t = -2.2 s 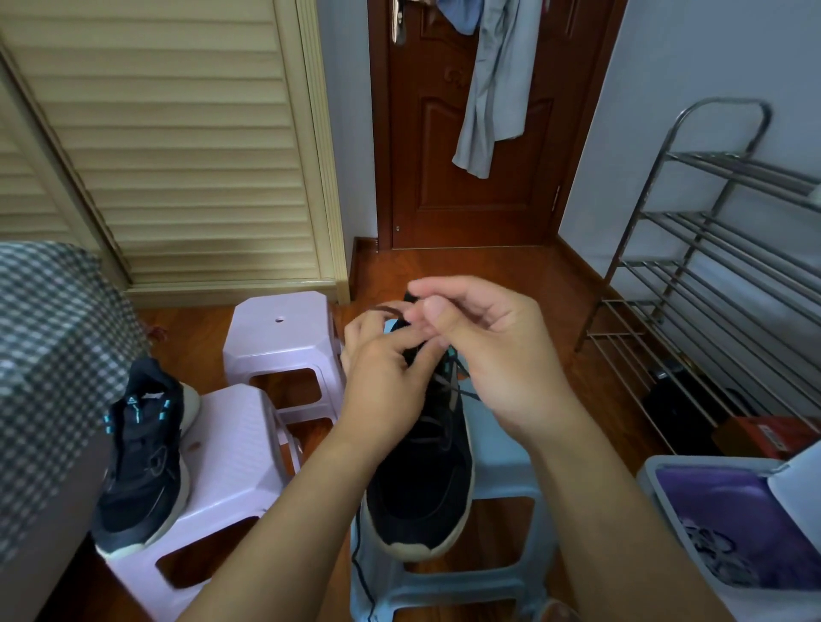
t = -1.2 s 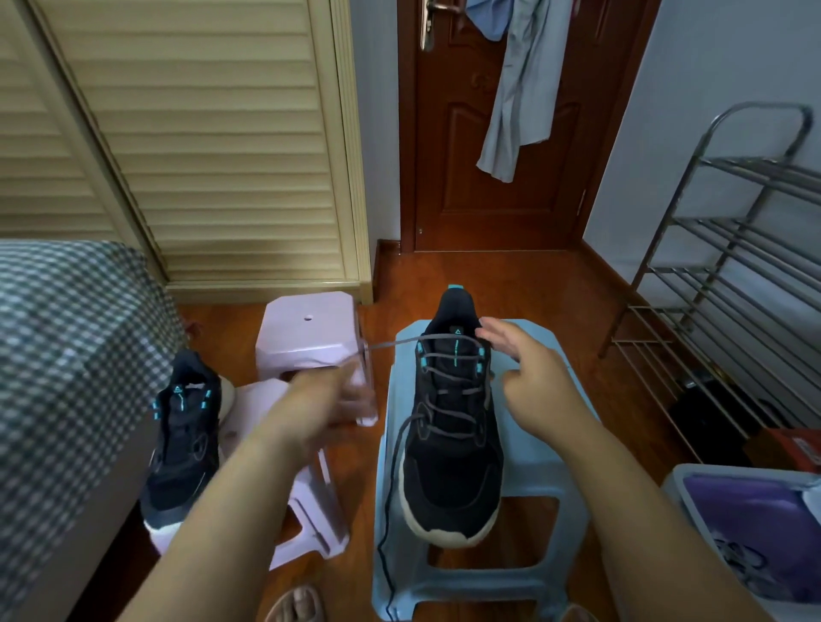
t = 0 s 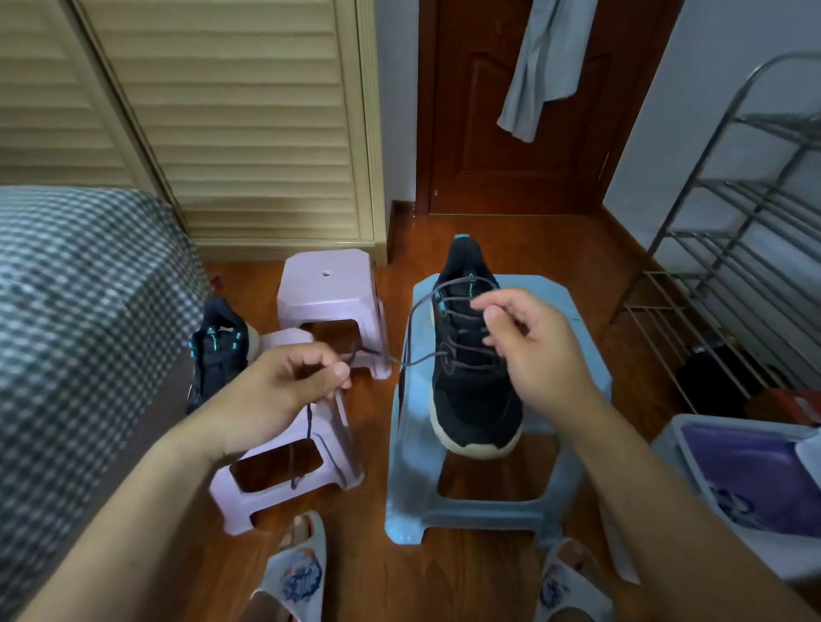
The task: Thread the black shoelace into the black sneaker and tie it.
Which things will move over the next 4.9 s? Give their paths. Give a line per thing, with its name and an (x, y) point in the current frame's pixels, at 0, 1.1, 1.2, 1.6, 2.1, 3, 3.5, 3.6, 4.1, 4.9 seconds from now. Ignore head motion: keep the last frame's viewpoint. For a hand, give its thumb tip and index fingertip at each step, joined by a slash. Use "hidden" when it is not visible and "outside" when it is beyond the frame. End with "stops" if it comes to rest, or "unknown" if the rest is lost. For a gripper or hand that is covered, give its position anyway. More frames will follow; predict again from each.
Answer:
black shoelace: (430, 344) (431, 332) (429, 325) (425, 333) (438, 347) (474, 348) (484, 328) stops
left hand: (355, 362)/(352, 388) (304, 343)/(308, 357) (299, 334)/(304, 336) (244, 345)/(241, 326) (423, 349)/(398, 344) (452, 363)/(462, 361) (477, 345)/(485, 333) (474, 347)/(487, 331) (470, 349)/(496, 336) (471, 347)/(499, 334)
right hand: (488, 308)/(468, 298) (471, 327)/(459, 322) (471, 321)/(459, 314) (473, 327)/(460, 324) (437, 326)/(409, 371) (547, 319)/(529, 337) (520, 342)/(520, 349) (520, 347)/(518, 353) (515, 345)/(512, 352) (504, 344)/(498, 348)

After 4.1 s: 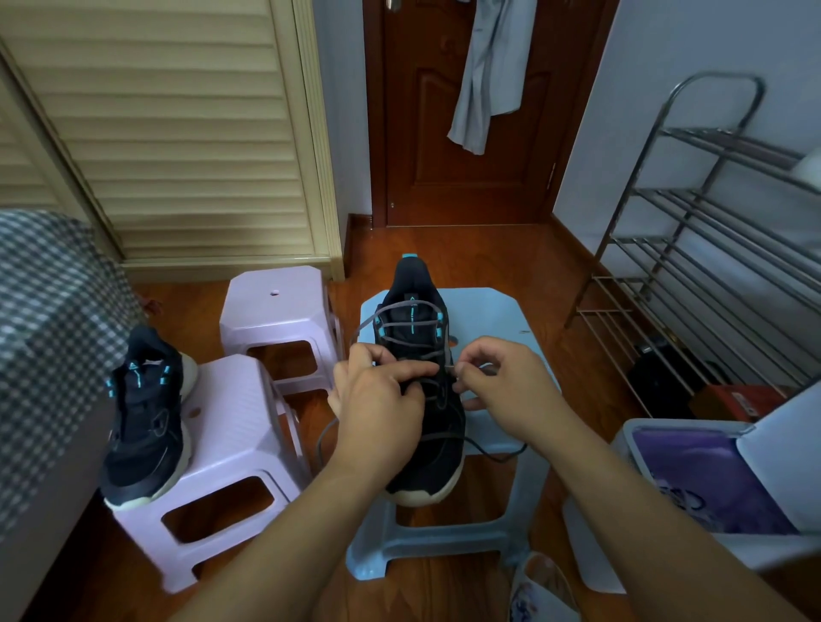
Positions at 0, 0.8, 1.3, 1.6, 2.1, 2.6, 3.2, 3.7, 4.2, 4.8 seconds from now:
black sneaker with teal accents: (423, 385) (427, 387) (429, 387) (421, 386) (409, 390) (408, 390) (410, 389) (405, 394) (404, 388) (400, 384)
black shoelace: (426, 350) (426, 350) (432, 351) (416, 328) (390, 357) (400, 376) (389, 358) (395, 370) (406, 374) (406, 366)
left hand: (413, 373)/(439, 358) (413, 372)/(443, 356) (423, 356)/(427, 337) (412, 378)/(414, 365) (138, 311)/(154, 307) (389, 375)/(373, 349) (126, 327)/(138, 334) (242, 357)/(250, 372) (364, 383)/(381, 400) (336, 381)/(341, 401)
right hand: (460, 366)/(458, 374) (450, 365)/(443, 370) (441, 368)/(438, 371) (441, 366)/(424, 335) (452, 371)/(420, 340) (459, 368)/(419, 343) (469, 372)/(422, 341) (468, 368)/(422, 344) (396, 391)/(396, 399) (510, 313)/(499, 350)

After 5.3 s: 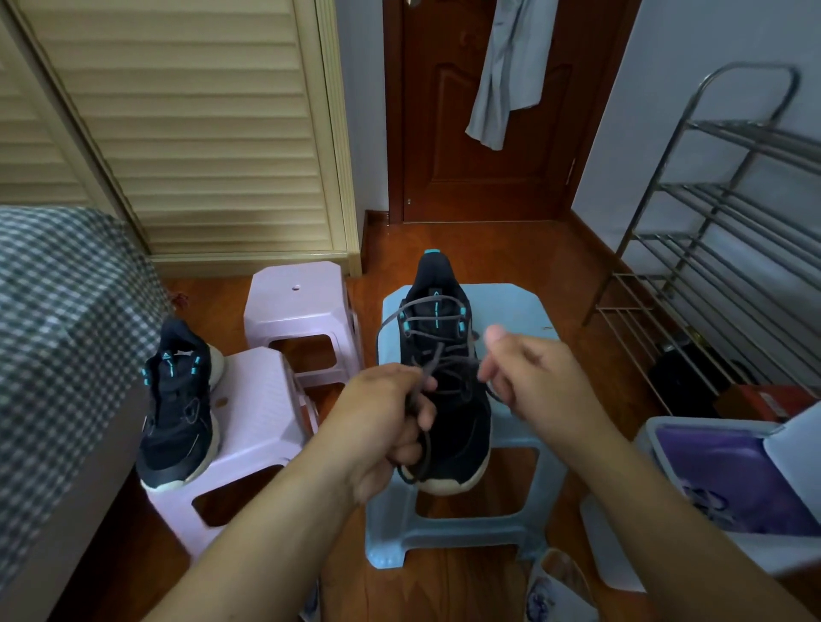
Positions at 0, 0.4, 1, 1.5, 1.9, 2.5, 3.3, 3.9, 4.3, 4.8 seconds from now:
black shoelace: (439, 357) (438, 348) (444, 360) (440, 345) (435, 348) (436, 342) (440, 347) (419, 349) (427, 353) (412, 346)
left hand: (413, 372)/(433, 384) (437, 391)/(462, 406) (496, 440)/(492, 473) (438, 375)/(463, 353) (423, 353)/(427, 349) (418, 352)/(422, 335) (424, 344)/(427, 347) (179, 355)/(199, 347) (358, 345)/(366, 358) (173, 347)/(185, 356)
right hand: (485, 329)/(480, 379) (431, 379)/(427, 379) (509, 329)/(503, 321) (459, 351)/(458, 356) (450, 348)/(444, 350) (467, 350)/(448, 335) (448, 350)/(459, 348) (465, 327)/(447, 344) (476, 322)/(450, 340) (460, 335)/(447, 341)

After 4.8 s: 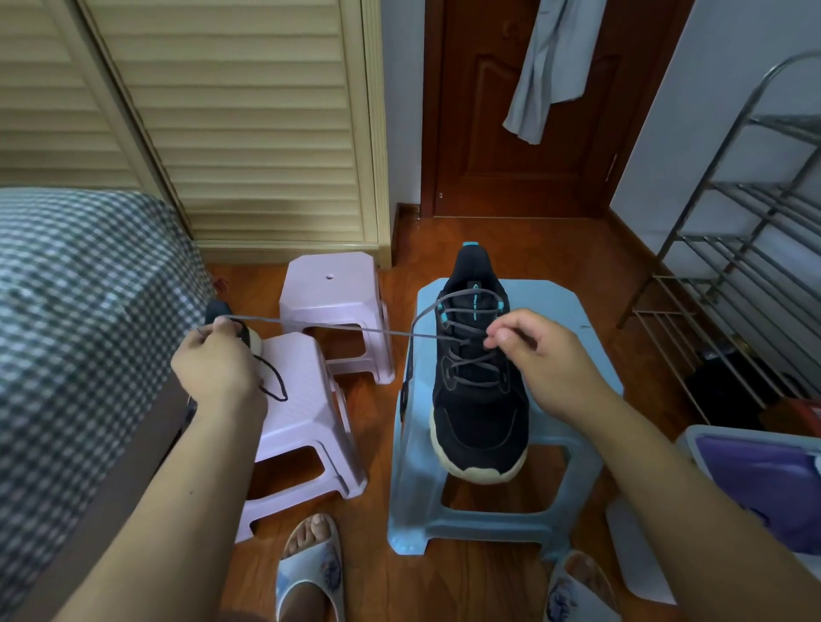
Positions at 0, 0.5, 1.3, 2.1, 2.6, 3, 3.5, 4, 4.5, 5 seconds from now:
black sneaker with teal accents: (477, 372) (477, 375) (476, 373) (474, 373) (466, 371) (460, 371) (461, 369) (460, 372) (458, 372) (465, 369)
left hand: (224, 326)/(236, 335) (333, 365)/(338, 362) (453, 345)/(444, 327) (381, 342)/(392, 343) (436, 336)/(439, 341) (440, 328)/(439, 339) (441, 330)/(436, 342) (441, 324)/(436, 341) (444, 322)/(441, 347) (462, 357)/(464, 309)
right hand: (500, 329)/(487, 334) (489, 348)/(492, 349) (492, 350)/(494, 352) (497, 339)/(488, 333) (478, 330)/(465, 325) (469, 329)/(454, 320) (456, 323)/(450, 315) (457, 324)/(447, 312) (449, 324)/(441, 315) (468, 321)/(466, 329)

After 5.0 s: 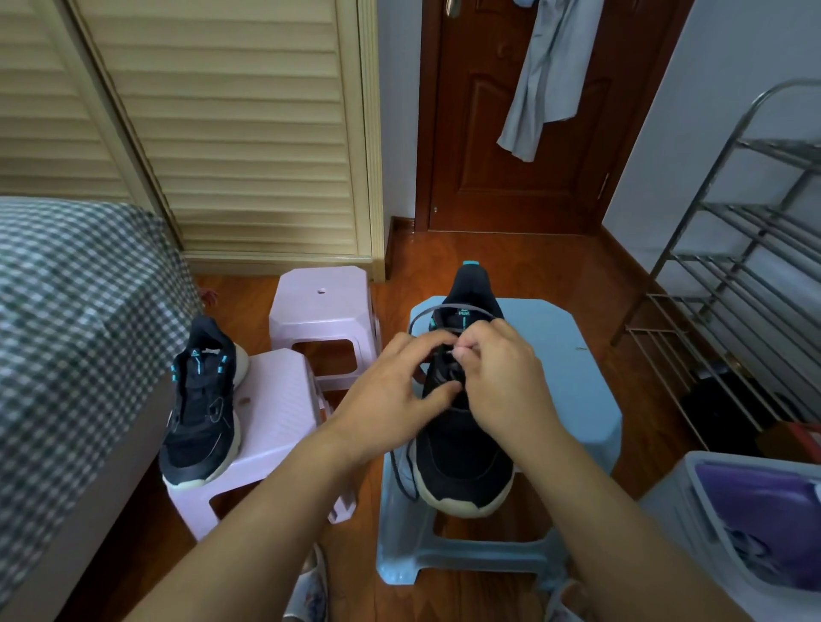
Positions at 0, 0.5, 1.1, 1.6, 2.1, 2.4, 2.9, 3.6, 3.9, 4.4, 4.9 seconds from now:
black sneaker with teal accents: (459, 398) (469, 398) (469, 397) (472, 399) (477, 399) stops
black shoelace: (452, 353) (471, 355) (474, 358) (478, 357) (490, 358) (490, 356) (489, 358) (485, 359) (484, 361) (477, 343) (481, 349)
left hand: (456, 384)/(458, 333) (476, 400)/(462, 335) (473, 406)/(455, 337) (475, 405)/(460, 331) (481, 380)/(479, 343) (482, 375)/(481, 350) (480, 378)/(482, 352) (480, 377)/(480, 350) (481, 378)/(481, 350) (472, 378)/(485, 355) (474, 376)/(478, 343)
right hand: (462, 346)/(460, 354) (488, 346)/(507, 342) (605, 350)/(618, 340) (520, 341)/(532, 358) (537, 360)/(520, 360) (510, 354)/(502, 364) (507, 352)/(499, 357) (505, 353)/(499, 357) (507, 349)/(499, 351) (494, 325)/(505, 347) (492, 354)/(500, 335)

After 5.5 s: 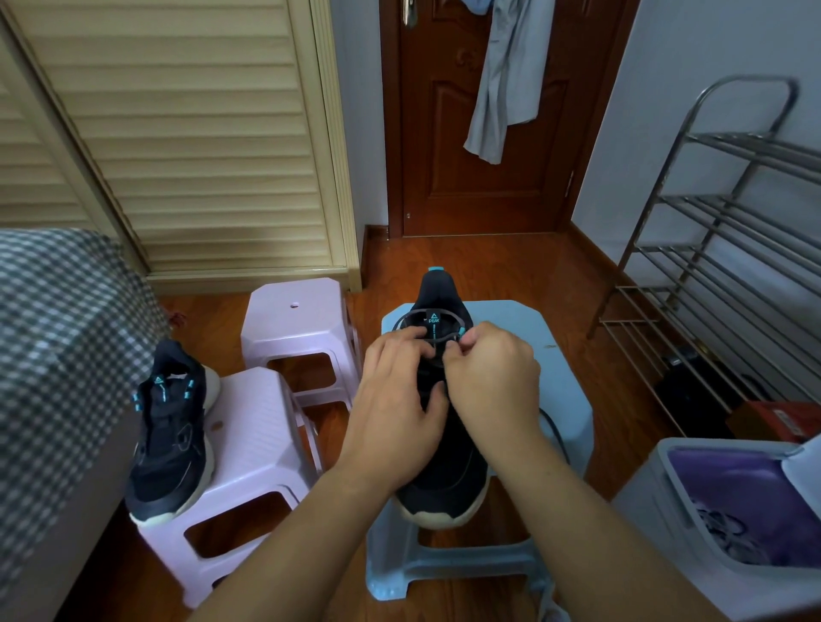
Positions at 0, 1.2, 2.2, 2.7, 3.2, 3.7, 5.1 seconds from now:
black sneaker with teal accents: (441, 405) (435, 405) (437, 403) (423, 405) (433, 401) stops
black shoelace: (437, 349) (408, 354) (416, 358) (399, 363) (411, 367) (416, 365) (417, 356)
left hand: (437, 384)/(437, 358) (92, 427)/(87, 403) (370, 346)/(386, 358) (386, 345)/(398, 355) (382, 344)/(394, 358) (385, 341)/(396, 355) (389, 334)/(399, 352)
right hand: (457, 335)/(462, 344) (466, 314)/(438, 308) (444, 327)/(432, 305) (396, 322)/(393, 334) (439, 307)/(427, 291) (435, 320)/(426, 298) (430, 327)/(423, 304)

